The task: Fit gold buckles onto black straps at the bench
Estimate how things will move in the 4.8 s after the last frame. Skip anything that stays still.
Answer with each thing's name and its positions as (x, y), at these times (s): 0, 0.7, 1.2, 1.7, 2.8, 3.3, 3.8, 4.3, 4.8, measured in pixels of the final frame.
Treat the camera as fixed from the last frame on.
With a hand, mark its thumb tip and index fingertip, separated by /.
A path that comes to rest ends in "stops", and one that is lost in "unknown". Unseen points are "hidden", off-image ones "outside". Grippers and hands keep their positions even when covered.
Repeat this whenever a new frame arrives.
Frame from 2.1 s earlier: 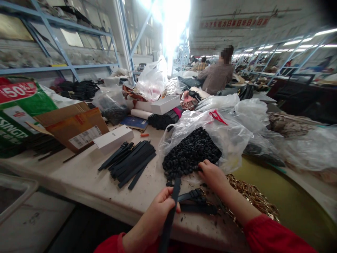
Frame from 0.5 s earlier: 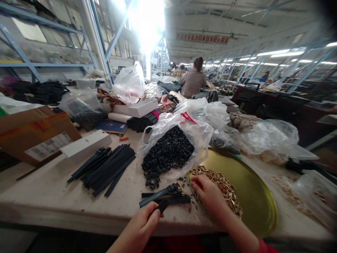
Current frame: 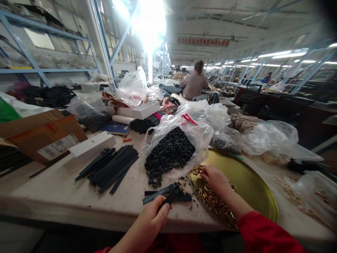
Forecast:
black strap: (166, 202) (151, 210) (154, 185) (156, 210) (162, 217) (151, 199) (149, 181) (150, 232) (160, 227)
gold buckle: (201, 171) (168, 198) (168, 198) (171, 206) (166, 222) (160, 206) (160, 210) (161, 213) (161, 217)
small black keeper loop: hidden hidden hidden hidden hidden hidden (177, 164) (167, 213) (166, 219)
left hand: (169, 204)/(168, 214) (173, 194)/(169, 200) (167, 199)/(167, 202) (162, 215)/(165, 223) (167, 221)/(162, 226) (163, 213)/(159, 210) (159, 193)/(157, 198) (164, 218)/(164, 225) (161, 222)/(163, 210)
right hand: (203, 173)/(203, 175) (176, 204)/(167, 191) (172, 205)/(171, 184) (172, 208)/(172, 202) (170, 221)/(166, 219) (169, 206)/(165, 216) (178, 167)/(175, 170) (169, 212)/(169, 210) (174, 212)/(168, 214)

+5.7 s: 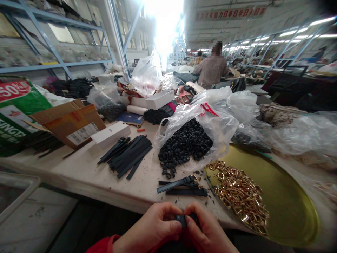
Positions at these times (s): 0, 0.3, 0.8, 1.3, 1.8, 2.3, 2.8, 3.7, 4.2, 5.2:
black strap: (182, 221) (183, 236) (182, 183) (171, 178) stops
black strap: hidden hidden hidden (145, 154) (165, 190) (170, 204) (182, 204) (186, 201) (184, 193) (185, 196)
small black keeper loop: (181, 220) (182, 235) hidden hidden hidden hidden hidden hidden hidden hidden
small black keeper loop: hidden hidden hidden hidden hidden (193, 182) (195, 199) hidden hidden hidden
left hand: (183, 230)/(185, 220) (183, 251)/(190, 232) (178, 187)/(181, 186) (141, 158)/(141, 158) (167, 180)/(163, 179) (174, 200)/(171, 197) (181, 212)/(182, 209) (185, 206)/(185, 198) (183, 197)/(183, 206) (185, 201)/(184, 208)
right hand: (186, 219)/(185, 220) (186, 235)/(182, 233) (187, 184)/(185, 178) (189, 181)/(190, 169) (194, 156)/(195, 158) (195, 178)/(195, 184) (198, 198)/(198, 201) (190, 198)/(189, 207) (211, 169)/(210, 169) (208, 169)/(210, 170)

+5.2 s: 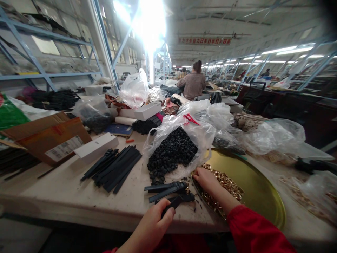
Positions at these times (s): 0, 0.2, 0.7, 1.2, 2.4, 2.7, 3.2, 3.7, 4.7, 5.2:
black strap: (173, 204) (172, 202) (174, 196) (172, 211) (174, 218) (174, 223) (177, 230) (176, 223) (168, 201) (172, 215)
gold buckle: hidden (196, 177) (187, 191) (179, 213) (171, 217) (171, 225) (170, 230) (170, 223) hidden hidden
small black keeper loop: hidden hidden hidden hidden hidden hidden hidden hidden (176, 197) (180, 206)
left hand: (173, 208)/(172, 216) (173, 206)/(173, 214) (180, 202)/(178, 203) (181, 215)/(179, 217) (173, 223)/(173, 229) (173, 228)/(170, 234) (173, 237)/(171, 246) (174, 229)/(169, 237) (171, 204)/(170, 213) (170, 222)/(175, 222)
right hand: (195, 176)/(197, 176) (195, 177)/(197, 178) (189, 184)/(190, 191) (180, 208)/(180, 215) (175, 216)/(174, 220) (179, 215)/(176, 224) (177, 231)/(178, 232) (175, 225)/(176, 228) (176, 196)/(179, 197) (178, 215)/(178, 209)

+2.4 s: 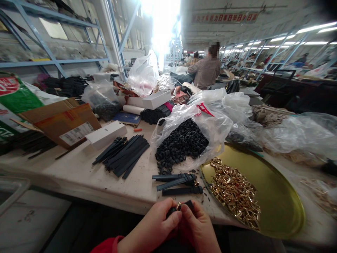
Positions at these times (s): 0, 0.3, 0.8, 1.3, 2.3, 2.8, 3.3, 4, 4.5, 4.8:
black strap: (182, 208) (182, 213) (184, 220) (184, 214) (177, 192) (181, 206) (178, 205) (178, 209) (183, 218) (178, 225)
gold buckle: (179, 207) (179, 214) (178, 219) (177, 213) hidden hidden hidden hidden (177, 213) (182, 216)
small black keeper loop: hidden hidden hidden hidden (185, 189) (189, 198) (184, 202) (183, 208) (185, 218) (182, 217)
left hand: (181, 213)/(180, 219) (181, 218)/(177, 223) (181, 226)/(178, 234) (183, 219)/(177, 226) (180, 195)/(178, 203) (178, 213)/(184, 213) (177, 206)/(175, 210) (178, 210)/(178, 214) (178, 218)/(177, 207) (175, 221)/(172, 218)
right hand: (183, 206)/(181, 210) (187, 206)/(183, 214) (185, 221)/(186, 222) (183, 215)/(184, 218) (186, 188)/(188, 189) (189, 208)/(187, 200) (188, 202)/(181, 200) (186, 202)/(181, 204) (189, 212)/(181, 213) (182, 222)/(178, 222)

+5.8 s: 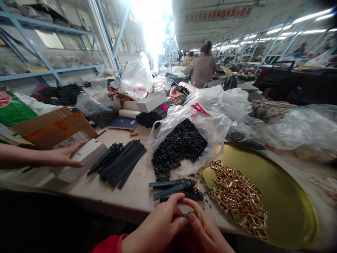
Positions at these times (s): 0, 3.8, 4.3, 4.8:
black strap: hidden (150, 211) (145, 239) (147, 202)
left hand: (182, 219)/(185, 197) (152, 213)/(150, 212) (132, 231)/(139, 224) (149, 210)/(155, 208)

